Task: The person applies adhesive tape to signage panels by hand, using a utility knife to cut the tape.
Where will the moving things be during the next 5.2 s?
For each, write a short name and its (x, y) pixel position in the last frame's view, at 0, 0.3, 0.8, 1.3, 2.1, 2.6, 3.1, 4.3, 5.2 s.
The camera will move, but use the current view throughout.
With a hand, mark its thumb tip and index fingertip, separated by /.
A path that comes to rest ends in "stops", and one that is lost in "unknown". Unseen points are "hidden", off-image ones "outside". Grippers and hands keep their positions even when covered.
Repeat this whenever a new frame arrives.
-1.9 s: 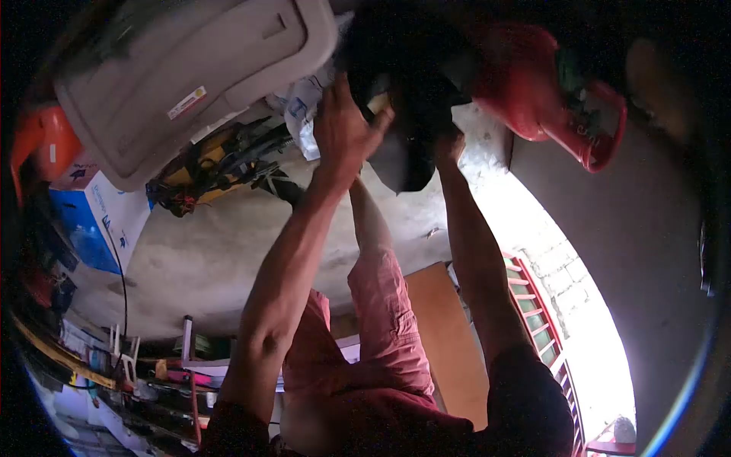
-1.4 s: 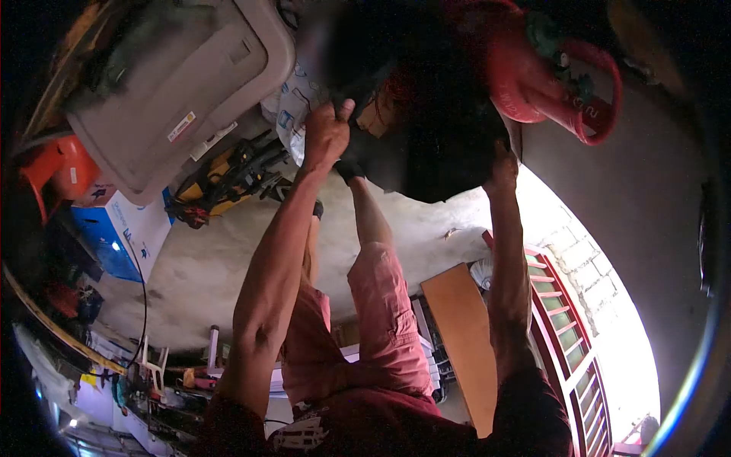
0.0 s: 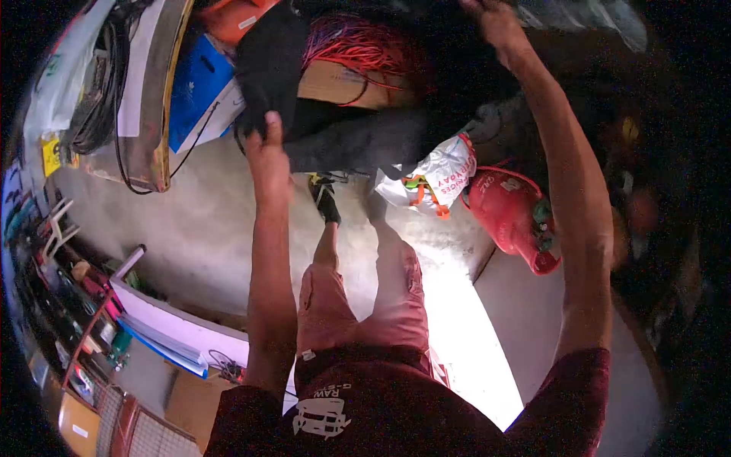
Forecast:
black fabric bag: (354, 91) (368, 95) (340, 113) (351, 120) (357, 122) (356, 121) (352, 119) (373, 79) (373, 79)
bundle of red wires: (360, 48) (360, 48) (360, 48) (360, 48) (336, 57) (334, 62) (348, 46) (364, 66) (364, 66)
left hand: (274, 110)/(278, 111) (260, 110)/(267, 111) (234, 121)/(254, 140) (244, 121)/(256, 129) (256, 46)/(229, 53) (236, 50)/(206, 61) (230, 47)/(223, 64) (259, 193)/(226, 162) (276, 344)/(280, 338)
right hand: outside (383, 68)/(373, 44) (363, 100)/(349, 80) (430, 27)/(431, 12) (368, 62)/(367, 40) (374, 71)/(362, 60) (383, 37)/(386, 21) (357, 214)/(349, 194) (420, 310)/(422, 302)

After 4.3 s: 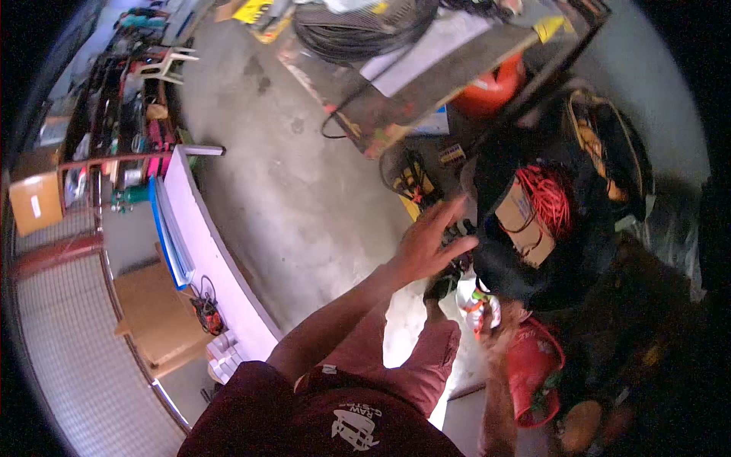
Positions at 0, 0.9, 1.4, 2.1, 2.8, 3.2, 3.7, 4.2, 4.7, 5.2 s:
yellow and black pressure washer: (417, 192) (417, 192) (417, 192) (417, 192) (414, 193) (411, 198) (384, 257) (390, 365) (633, 319) (645, 143)
left hand: (474, 246)/(463, 200) (291, 332)/(297, 330) (283, 347)/(288, 347) (332, 293)/(334, 288) (331, 288)/(318, 279) (335, 293)/(325, 290) (329, 282)/(322, 278) (313, 260)/(312, 258) (312, 229)/(314, 230) (298, 250)/(301, 253)
right hand: (492, 303)/(499, 287) (432, 392)/(437, 387) (428, 352)/(433, 351) (472, 312)/(474, 313) (407, 201)/(416, 184) (400, 206)/(407, 203) (377, 274)/(393, 268) (358, 414)/(394, 410) unknown

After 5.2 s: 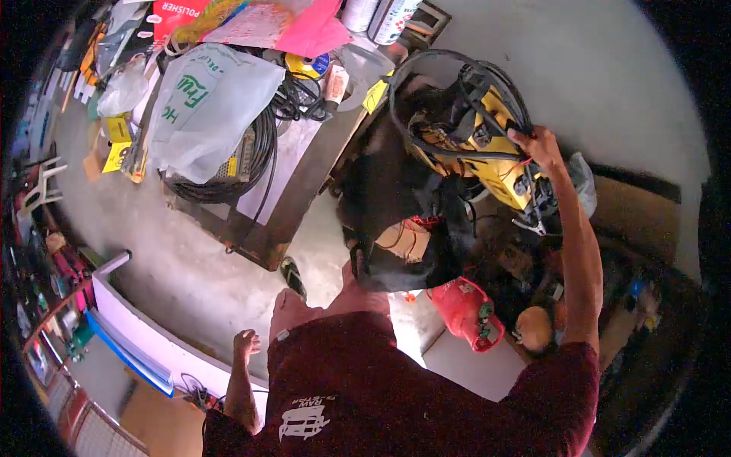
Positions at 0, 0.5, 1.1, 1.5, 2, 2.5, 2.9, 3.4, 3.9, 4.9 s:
yellow and black pressure washer: (485, 149) (475, 128) (476, 131) (475, 137) stops
pink and yellow plastic sack: (268, 25) (268, 25) (268, 25) (268, 25) outside (213, 15) stops
white plastic bag with green print: (211, 109) (211, 109) (211, 109) (211, 109) (211, 109) (211, 109) (203, 60) outside outside outside
perforated metal power supply: (236, 160) (236, 160) (236, 160) (236, 160) (236, 160) (236, 160) (213, 151) (221, 148) (226, 171) (221, 147)
left hand: (253, 331)/(254, 330) (259, 333)/(263, 334) (262, 313)/(264, 312) (252, 302)/(255, 300) (198, 285)/(202, 282) (159, 236)/(160, 229) (154, 144)/(150, 135) (174, 170)/(161, 159) (187, 204)/(177, 200) (180, 163)/(172, 152)
right hand: (509, 133)/(522, 129) (484, 103)/(493, 108) (495, 99)/(507, 87) (385, 75)/(383, 45) outside (217, 149)/(179, 86) (201, 45)/(191, 31) unknown

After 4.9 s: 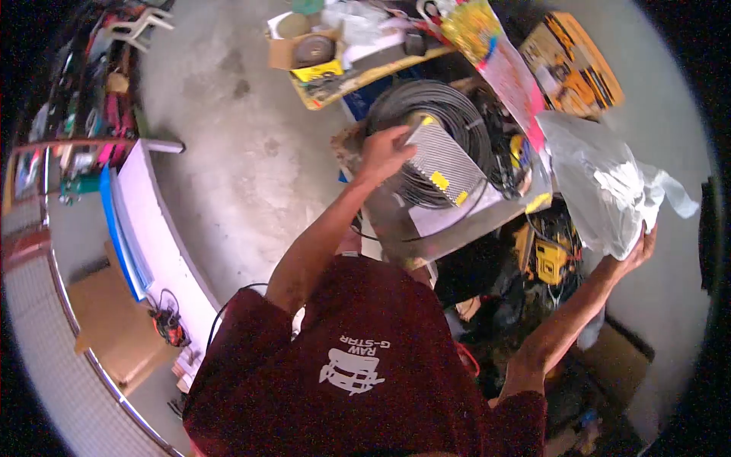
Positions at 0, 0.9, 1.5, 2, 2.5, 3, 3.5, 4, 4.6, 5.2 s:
white plastic bag with green print: (605, 189) (579, 177) (490, 140) (463, 155) (471, 157) stops
perforated metal power supply: (443, 162) (444, 162) (440, 164) (413, 141) stops
open yellow cardboard box of discs: (311, 55) (311, 55) (311, 55) (311, 55) (311, 55) (334, 53) (395, 49) (371, 66) (345, 53) (345, 53)
packaged roll of mounting tape: hidden (326, 78) (326, 78) (326, 78) (326, 78) (326, 78) (340, 77) (317, 73) (295, 96) (279, 110)
flat metal strip: hidden hidden hidden hidden hidden hidden (271, 47) (271, 47) (271, 47) (273, 76)
left hand: (414, 148)/(407, 130) (435, 156)/(432, 131) (414, 154)/(404, 134) (284, 218)/(282, 214) (237, 227)/(236, 222) (264, 111)/(265, 109) (305, 61)/(298, 69) (284, 56)/(284, 58) (264, 72)/(271, 77) (252, 93)/(256, 92)
right hand: (641, 219)/(644, 205) (615, 209)/(621, 194) (522, 177)/(521, 161) (448, 207)/(463, 173) (313, 108)/(324, 108) (338, 58)/(344, 64) (392, 66)/(402, 69) (372, 82)/(367, 84) (290, 78)/(302, 72) (297, 88)/(297, 77)

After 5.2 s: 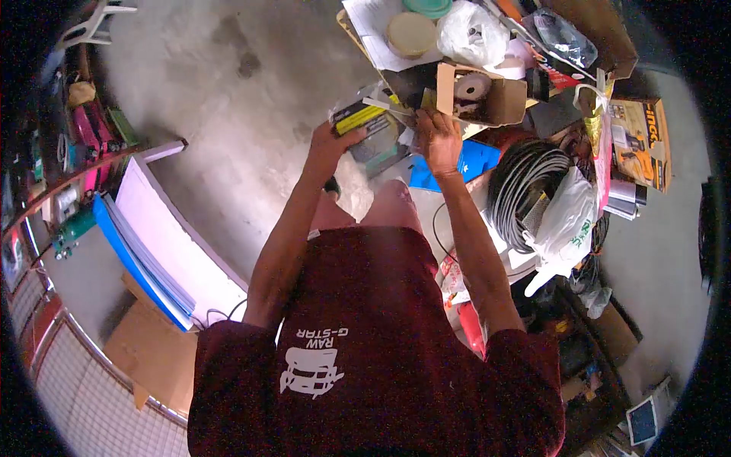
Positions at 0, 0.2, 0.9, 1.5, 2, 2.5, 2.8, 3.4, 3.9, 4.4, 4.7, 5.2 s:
packaged roll of mounting tape: (370, 134) (365, 134) (376, 137) (319, 126) (239, 99) (270, 103) (351, 197) (380, 366) (388, 393) (393, 410) (398, 423) (383, 431)
flat metal strip: (388, 107) (410, 99) (414, 83) (415, 85) (418, 84) (418, 84) hidden hidden hidden hidden hidden hidden
left hand: (362, 133)/(358, 125) (356, 135)/(352, 130) (362, 129)/(366, 122) (294, 101)/(314, 103) (242, 91)/(272, 86) (263, 99)/(295, 110) (362, 178)/(359, 174) (377, 398)/(388, 389) (393, 414)/(396, 409) (397, 426)/(401, 420) (400, 437)/(403, 432) (394, 440)/(391, 436)
right hand: (419, 126)/(420, 112) (430, 123)/(432, 109) (424, 127)/(426, 108) (421, 133)/(416, 113) (433, 147)/(457, 135) (432, 148)/(447, 145) (395, 253)/(391, 231) (375, 399)/(380, 391) (378, 414)/(380, 408) (384, 426)/(384, 422) (390, 438)/(388, 435) (382, 442)/(380, 441)

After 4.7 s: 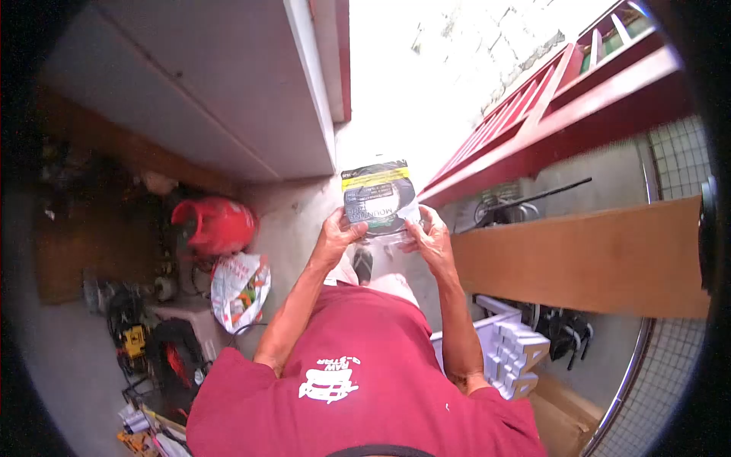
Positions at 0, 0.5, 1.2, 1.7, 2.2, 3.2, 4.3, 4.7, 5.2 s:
packaged roll of mounting tape: (379, 200) (454, 103) (459, 32) outside (374, 5) (391, 22) (391, 12) (382, 10) (377, 9)
red metal barred door: (548, 114) (548, 114) (548, 114) (548, 114) (542, 112) (530, 110) (470, 105) (448, 95) (441, 75)
left hand: (368, 226)/(363, 208) (432, 106)/(438, 107) (444, 25)/(438, 36) outside (362, 4)/(357, 6) (528, 107)/(549, 114) (510, 84)/(526, 99) (499, 66)/(513, 78) (485, 44)/(497, 47)
right hand: (407, 220)/(416, 206) (469, 119)/(473, 116) (472, 27)/(472, 27) outside outside (395, 18)/(395, 18) (388, 9)/(389, 9) (381, 7)/(381, 7) (376, 6)/(377, 6)

